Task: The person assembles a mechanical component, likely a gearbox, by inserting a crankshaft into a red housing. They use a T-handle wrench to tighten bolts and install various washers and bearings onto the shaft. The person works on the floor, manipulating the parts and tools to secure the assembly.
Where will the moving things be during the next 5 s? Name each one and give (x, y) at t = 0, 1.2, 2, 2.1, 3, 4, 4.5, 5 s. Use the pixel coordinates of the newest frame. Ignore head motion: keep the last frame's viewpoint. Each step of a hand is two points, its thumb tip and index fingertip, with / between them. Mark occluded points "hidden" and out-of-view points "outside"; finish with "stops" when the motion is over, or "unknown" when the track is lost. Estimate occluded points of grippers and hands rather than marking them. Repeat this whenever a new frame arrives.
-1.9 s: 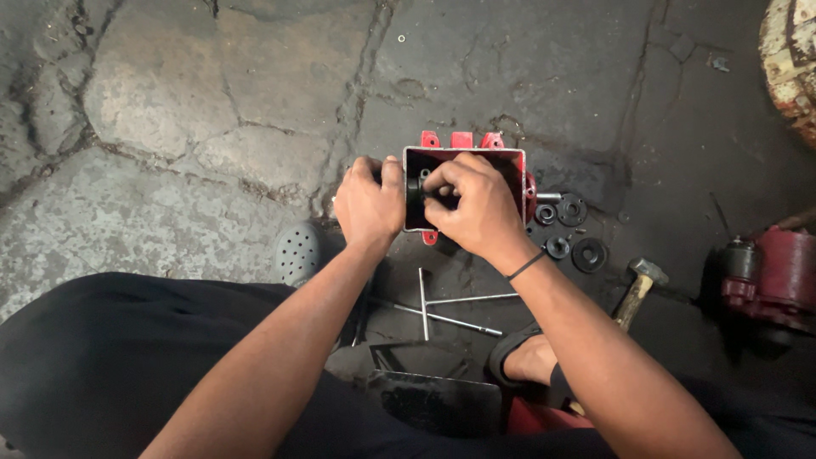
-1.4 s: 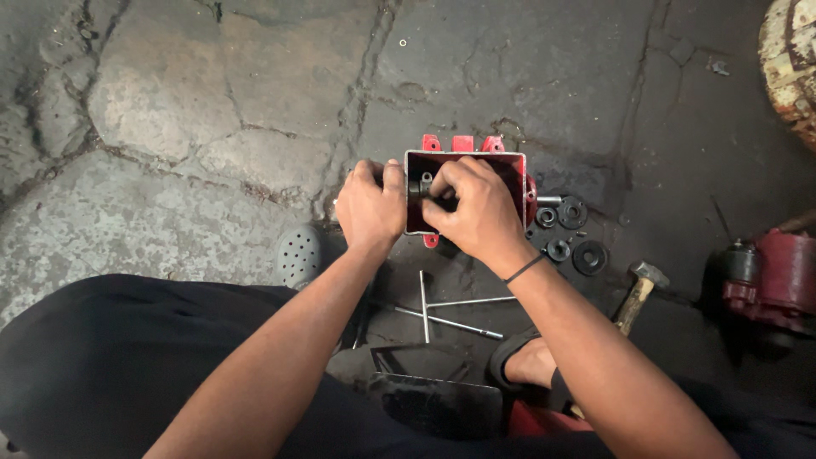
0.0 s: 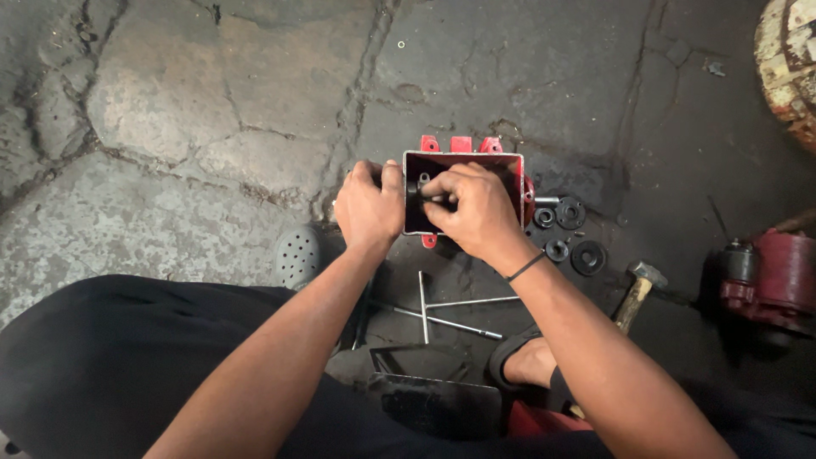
red metal housing with crankshaft: (464, 193) (461, 194) (459, 196) (460, 196) (460, 195) (444, 202) (435, 205) (439, 207)
left hand: (390, 163)/(379, 176) (388, 167)/(377, 177) (389, 168)/(379, 175) (389, 168)/(380, 175) (389, 166)/(382, 176) (383, 174)/(376, 180) stops
right hand: (429, 208)/(430, 194) (423, 202)/(433, 197) (422, 201)/(443, 207) (423, 202)/(440, 205) (428, 202)/(439, 202) (582, 255)/(568, 262) (543, 283)/(545, 286) (548, 275)/(552, 276)

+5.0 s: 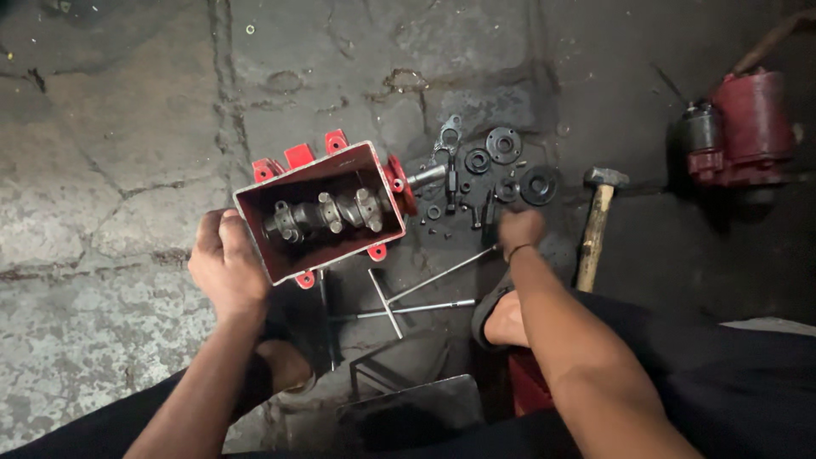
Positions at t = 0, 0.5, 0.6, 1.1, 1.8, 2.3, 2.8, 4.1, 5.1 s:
red metal housing with crankshaft: (320, 213) (320, 214) (319, 214) (319, 217) (327, 208) (318, 195) stops
small dark bolt: hidden hidden hidden hidden (482, 153) (339, 89) (246, 193) (251, 201) (249, 199)
left hand: (226, 216)/(235, 217) (227, 215)/(235, 218) (227, 216)/(236, 220) (225, 217)/(238, 220) (224, 210)/(237, 214) (217, 201)/(230, 210) stops
right hand: (504, 211)/(510, 209) (514, 197)/(509, 204) (503, 201)/(500, 210) (463, 164)/(466, 152) (483, 123)/(485, 124) (328, 98)/(336, 76) (249, 198)/(239, 182) (248, 204)/(259, 189) (253, 206)/(245, 190)

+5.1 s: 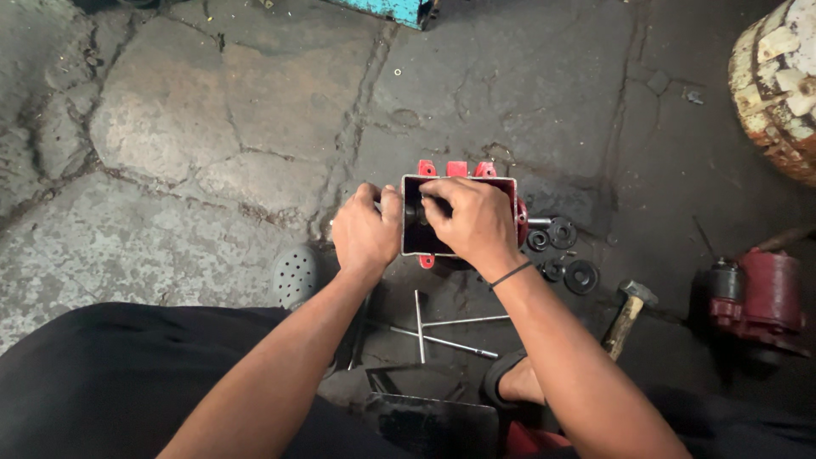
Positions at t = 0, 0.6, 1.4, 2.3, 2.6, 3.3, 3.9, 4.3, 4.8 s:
T-handle wrench with teal grip: (395, 329) (395, 329) (395, 329) (395, 329) (395, 329) (395, 329) (395, 329) (403, 324) (426, 331)
right hand: (424, 201)/(424, 188) (419, 200)/(427, 189) (418, 197)/(427, 191) (414, 193)/(436, 196) (421, 197)/(432, 191) (416, 213)/(422, 206) (404, 330)/(406, 322) (399, 322)/(401, 319) (409, 344)/(405, 329)

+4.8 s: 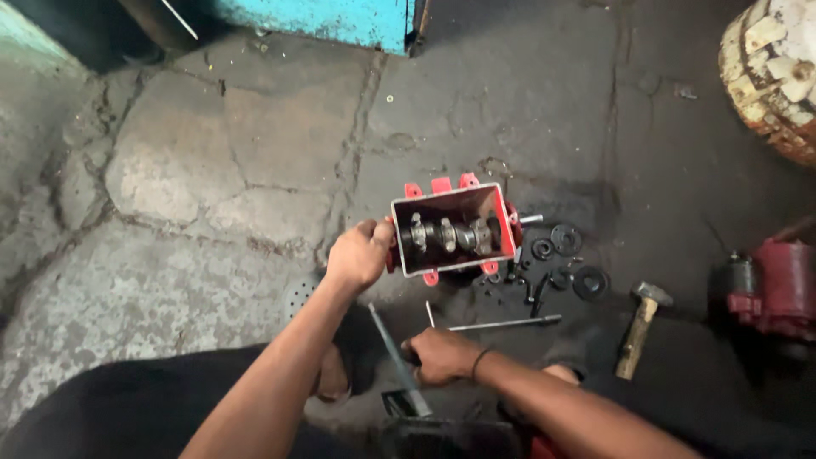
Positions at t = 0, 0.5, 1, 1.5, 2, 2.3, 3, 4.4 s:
red metal housing with crankshaft: (454, 229) (455, 230) (455, 228) (456, 226) (458, 233) (457, 236) (453, 236) (462, 248)
T-handle wrench with teal grip: (431, 356) (584, 255) (519, 124) (475, 136) (449, 115) (434, 121) (437, 96) (477, 161)
left hand: (385, 224)/(383, 241) (387, 223)/(382, 239) (387, 221)/(382, 239) (388, 222)/(383, 238) (390, 226)/(376, 206) (431, 240)/(418, 198) (427, 206)/(413, 204) (438, 221)/(424, 210)
right hand: (416, 370)/(411, 355) (578, 221)/(544, 236) (497, 108)/(497, 92) (454, 132)/(450, 98) (447, 103)/(451, 77) (454, 93)/(442, 77) (474, 3)/(460, 16) (421, 66)/(392, 101)

